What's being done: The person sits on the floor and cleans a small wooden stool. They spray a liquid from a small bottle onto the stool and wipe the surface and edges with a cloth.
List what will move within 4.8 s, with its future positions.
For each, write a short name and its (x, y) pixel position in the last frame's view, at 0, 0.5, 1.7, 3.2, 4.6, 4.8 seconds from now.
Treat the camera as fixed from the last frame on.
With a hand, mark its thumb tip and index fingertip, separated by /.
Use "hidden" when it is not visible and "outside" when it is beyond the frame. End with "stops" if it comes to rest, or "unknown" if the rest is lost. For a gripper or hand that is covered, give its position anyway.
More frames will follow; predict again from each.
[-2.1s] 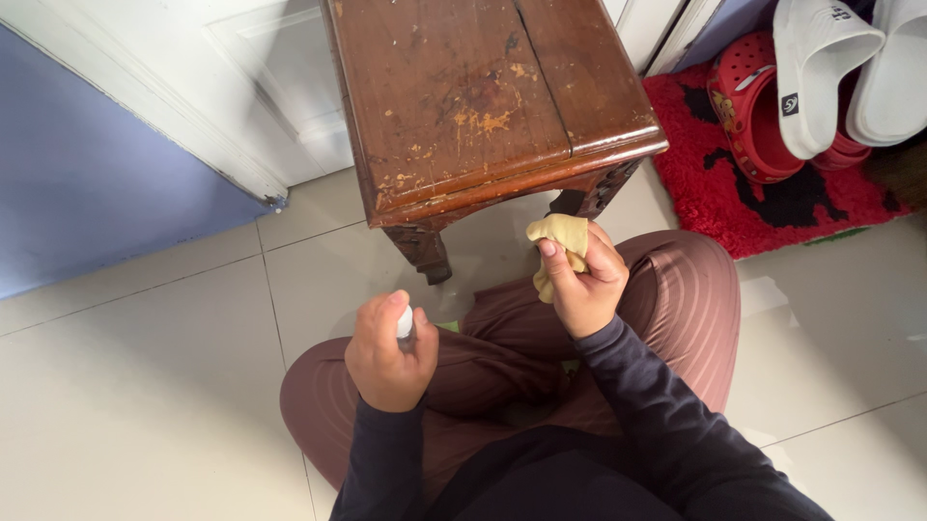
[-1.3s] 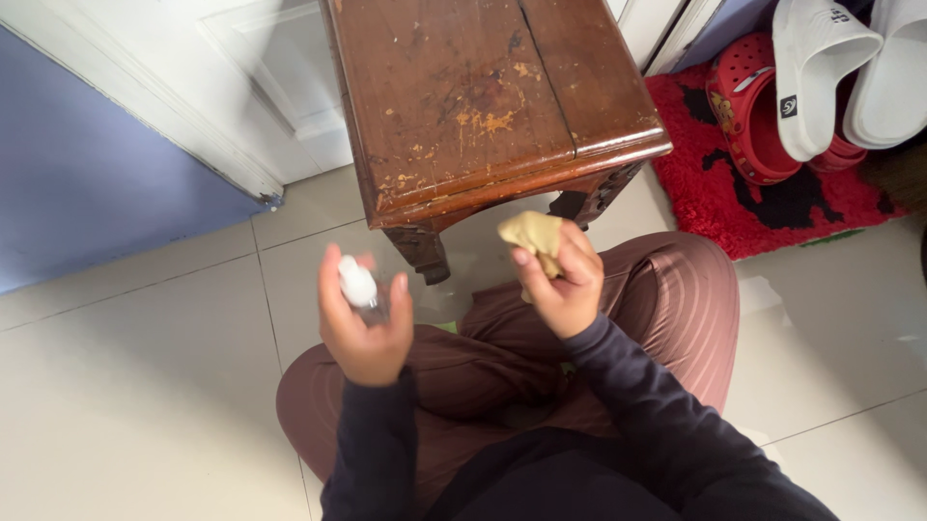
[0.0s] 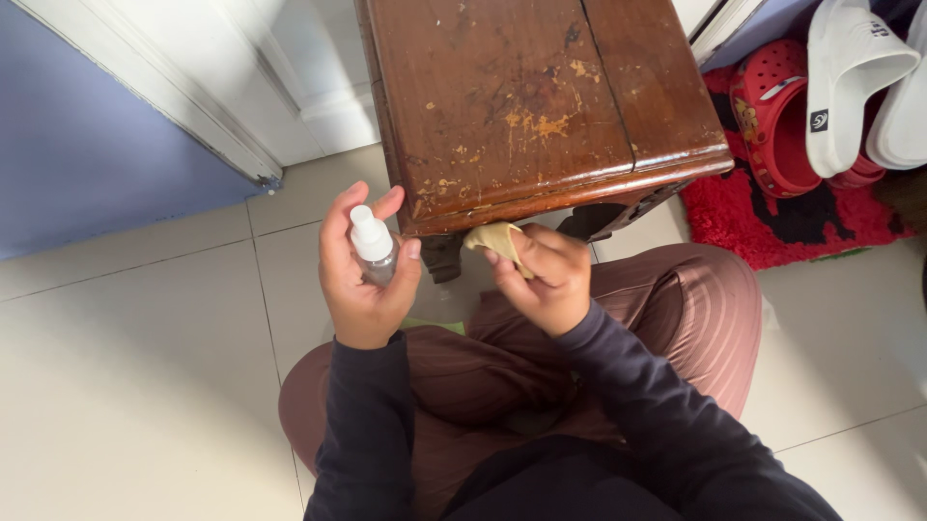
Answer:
yellow cloth: (497, 243) (472, 250) (572, 226) (476, 249) (510, 239) (485, 249)
right hand: (498, 254)/(495, 235) (472, 261)/(476, 247) (560, 230)/(565, 219) (481, 269)/(480, 246) (506, 252)/(504, 240) (489, 263)/(491, 249)

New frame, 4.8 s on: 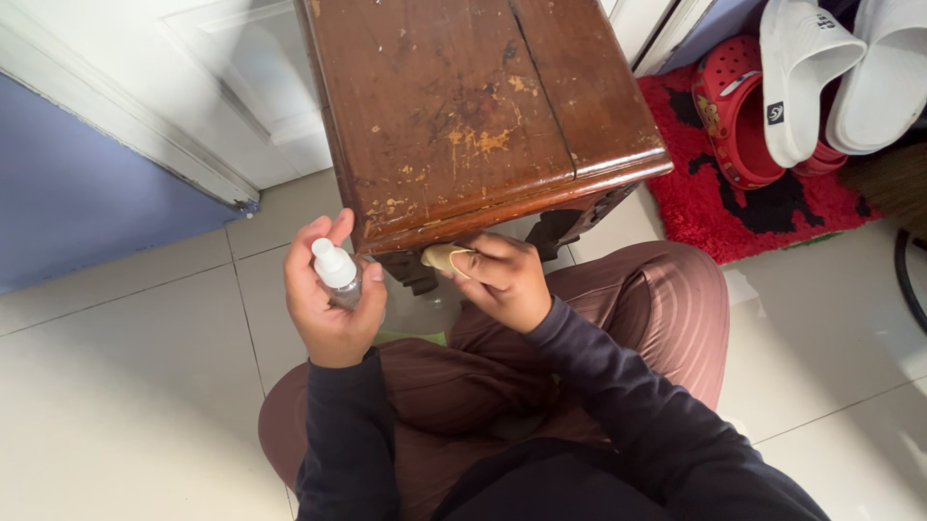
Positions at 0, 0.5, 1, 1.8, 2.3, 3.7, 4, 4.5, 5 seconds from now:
small clear spray bottle with white nozzle: (338, 274) (340, 275) (336, 273) (335, 274) (333, 274) (458, 268) stops
yellow cloth: (448, 260) (538, 233) (535, 237) (576, 226) (528, 236) (584, 226) (562, 231) (602, 220) (581, 235)
left hand: (373, 268)/(320, 225) (376, 268)/(322, 227) (372, 268)/(316, 229) (374, 267)/(315, 230) (370, 268)/(314, 231) (477, 258)/(456, 217) stops
right hand: (453, 274)/(452, 261) (527, 241)/(524, 228) (520, 235)/(518, 227) (572, 222)/(570, 211) (512, 238)/(513, 226) (556, 238)/(580, 209) (547, 251)/(554, 221) (581, 230)/(593, 206) (568, 253)/(577, 229)

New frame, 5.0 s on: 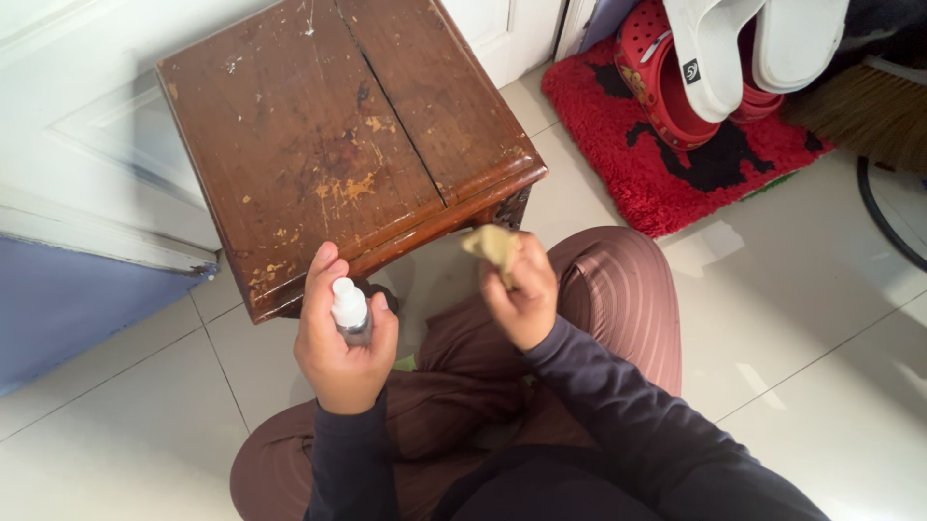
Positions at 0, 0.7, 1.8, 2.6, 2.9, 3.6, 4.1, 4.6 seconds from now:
yellow cloth: (494, 247) (522, 228) (542, 191) (438, 249) (513, 203) (553, 145) (556, 192) (419, 262)
right hand: (487, 267)/(485, 244) (523, 245)/(520, 220) (524, 207)/(533, 187) (439, 267)/(437, 249) (513, 224)/(507, 203) (549, 149)/(544, 137) (545, 189)/(549, 169) (428, 278)/(416, 261)

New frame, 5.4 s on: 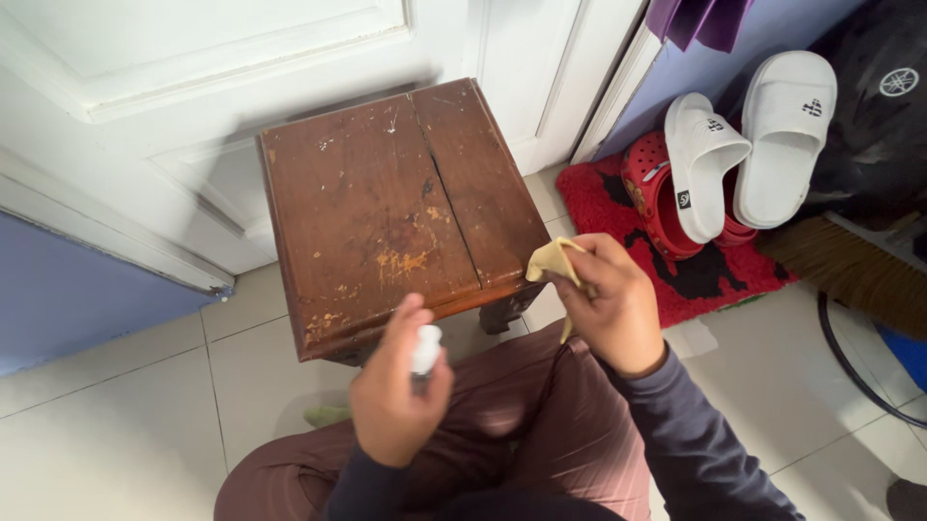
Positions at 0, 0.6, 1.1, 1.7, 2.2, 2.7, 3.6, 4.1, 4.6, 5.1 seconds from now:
small clear spray bottle with white nozzle: (424, 357) (460, 344) stops
yellow cloth: (555, 265) (542, 242) (545, 230) (522, 234) (542, 216) (516, 250) (503, 247) (536, 222) (505, 265) (491, 249)
left hand: (436, 351)/(420, 311) (469, 339)/(464, 300) (468, 340)/(463, 299) stops
right hand: (557, 277)/(549, 252) (543, 254)/(544, 229) (541, 245)/(549, 224) (512, 247)/(527, 226) (531, 231)/(536, 210) (505, 267)/(516, 249) (491, 260)/(503, 243) (521, 235)/(537, 223) (496, 281)/(506, 260) (504, 274)/(486, 248)

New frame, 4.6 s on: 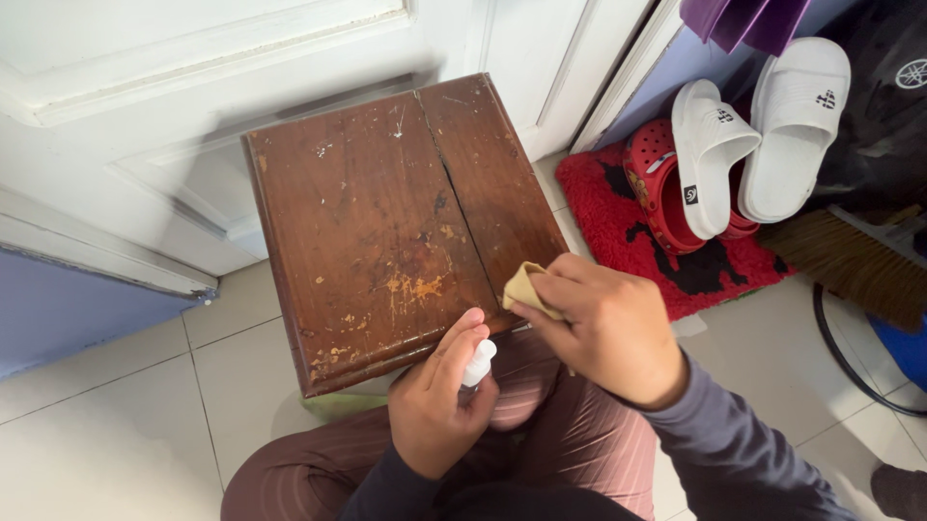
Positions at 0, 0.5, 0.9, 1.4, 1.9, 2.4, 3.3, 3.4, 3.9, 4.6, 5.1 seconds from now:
small clear spray bottle with white nozzle: (475, 369) (476, 371) (477, 367) (476, 368) (476, 370) (378, 398) (369, 399) stops
yellow cloth: (527, 289) (510, 270) (529, 253) (491, 290) (503, 272) (507, 308) (484, 294) (475, 305) (437, 279) (457, 310) (453, 274)
left hand: (481, 370)/(479, 325) (482, 370)/(480, 326) (481, 368)/(479, 323) (481, 371)/(478, 324) (479, 367)/(477, 328) (399, 391)/(372, 351) (390, 391)/(361, 343) stops
right hand: (517, 307)/(528, 284) (524, 297)/(505, 270) (524, 270)/(540, 255) (504, 311)/(491, 280) (495, 287)/(508, 266) (509, 328)/(500, 306) (478, 312)/(489, 289) (472, 323)/(482, 304) (428, 297)/(444, 277) (457, 329)/(451, 304) (441, 283)/(466, 276)

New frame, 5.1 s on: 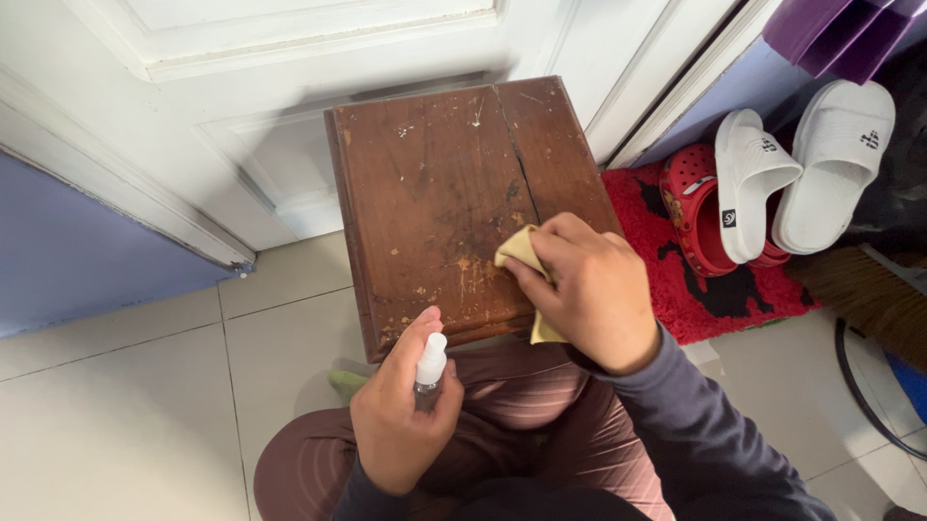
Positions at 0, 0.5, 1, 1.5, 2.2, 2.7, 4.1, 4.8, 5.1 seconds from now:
small clear spray bottle with white nozzle: (430, 368) (429, 371) (432, 371) (428, 367) (429, 369) (428, 369) (430, 369) (428, 370) (394, 387)
yellow cloth: (523, 256) (534, 295) (553, 254) (491, 273) (481, 257) (497, 299) (462, 296) (489, 280) (492, 284)
left hand: (447, 364)/(427, 315) (448, 365)/(429, 320) (449, 367)/(433, 321) (446, 365)/(426, 315) (446, 366)/(429, 319) (446, 367)/(430, 320) (448, 371)/(433, 321) (447, 371)/(429, 322) (425, 390)/(388, 337)
right hand: (511, 264)/(536, 259) (527, 311)/(545, 293) (539, 267)/(564, 259) (480, 290)/(497, 277) (468, 273)/(487, 262) (490, 316)/(500, 302) (457, 316)/(465, 296) (480, 295)/(500, 283) (479, 298)/(508, 291)

